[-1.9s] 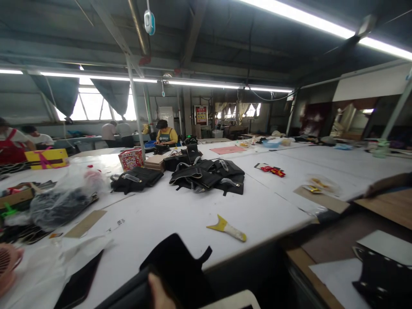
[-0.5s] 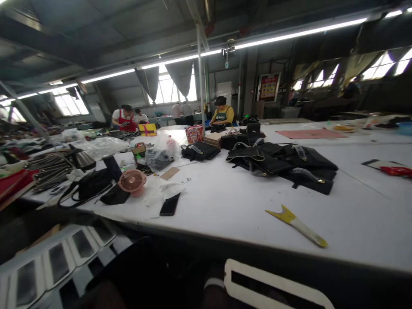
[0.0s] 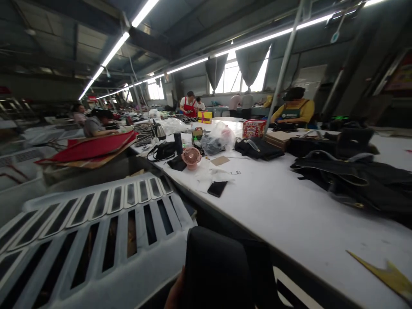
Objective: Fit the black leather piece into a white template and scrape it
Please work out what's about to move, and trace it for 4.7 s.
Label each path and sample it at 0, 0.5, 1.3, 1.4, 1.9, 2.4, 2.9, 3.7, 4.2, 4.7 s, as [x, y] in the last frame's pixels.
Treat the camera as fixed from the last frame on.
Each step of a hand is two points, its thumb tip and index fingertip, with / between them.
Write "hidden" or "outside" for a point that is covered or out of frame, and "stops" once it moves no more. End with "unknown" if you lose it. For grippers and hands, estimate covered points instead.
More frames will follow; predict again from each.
black leather bag piece with metal studs: hidden [216, 284] [223, 276] [224, 275] [230, 281] [236, 285] [234, 284] [223, 282] stops

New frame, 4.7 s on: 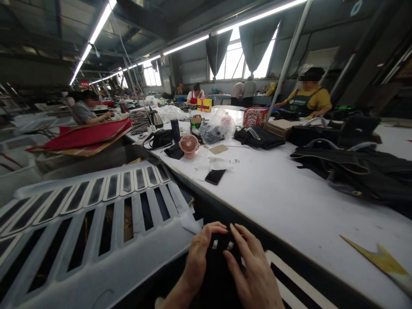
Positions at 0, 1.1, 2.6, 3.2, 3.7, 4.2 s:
black leather bag piece with metal studs: [219, 270] [216, 270] [216, 273] [221, 272] [226, 283] [223, 280]
left hand: [207, 228]/[226, 235] [200, 227]/[221, 250] [203, 229]/[219, 243] [225, 245]/[233, 238] [224, 240]/[231, 236] [211, 225]/[229, 232]
right hand: [232, 251]/[232, 229] [232, 275]/[219, 267] [232, 258]/[223, 252] [234, 273]/[224, 276] unknown

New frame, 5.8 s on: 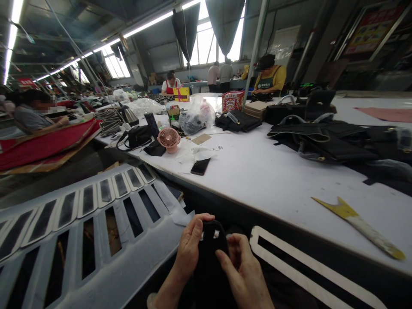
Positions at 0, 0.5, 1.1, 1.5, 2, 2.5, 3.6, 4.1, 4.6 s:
black leather bag piece with metal studs: [210, 264] [214, 260] [213, 256] [217, 254] [218, 259] [217, 263] [203, 263] [192, 263] [202, 260]
left hand: [200, 219]/[212, 221] [203, 233]/[199, 213] [211, 249]/[201, 221] [207, 243]/[205, 221] [209, 230]/[215, 224] [204, 226]/[207, 247] [195, 220]/[196, 217] [145, 236]/[143, 217] [200, 287]/[187, 248]
right hand: [221, 250]/[225, 245] [221, 233]/[223, 215] [219, 232]/[222, 215] [219, 234]/[219, 221] [216, 231]/[220, 233] [218, 230]/[220, 227] unknown

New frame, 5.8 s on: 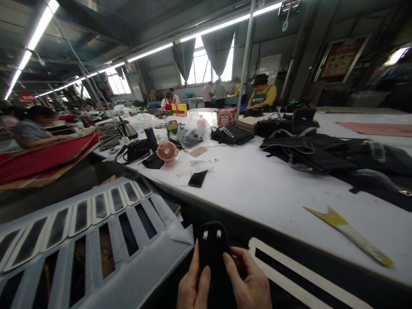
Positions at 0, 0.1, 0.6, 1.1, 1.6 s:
black leather bag piece with metal studs: [214, 264] [219, 263] [227, 264] [236, 263] [233, 263]
left hand: [203, 267]/[199, 242] [206, 267]/[203, 242] [214, 271]/[210, 244] [229, 272]/[222, 243] [222, 265]/[221, 242]
right hand: [226, 253]/[226, 254] [229, 246]/[231, 259] [239, 240]/[240, 255] unknown

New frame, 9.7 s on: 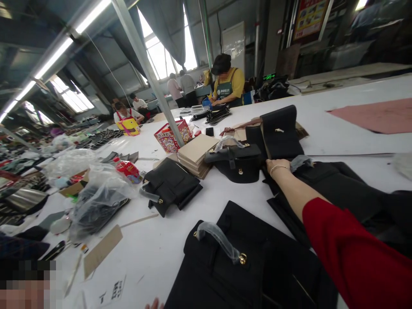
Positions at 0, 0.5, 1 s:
stack of black leather panels with curled flap: [278, 142] [283, 184] [270, 308]
black bag panel with wrapped handle: [237, 160] [221, 181] [192, 209]
right hand: [267, 170]/[269, 165] [293, 219]/[286, 211] outside

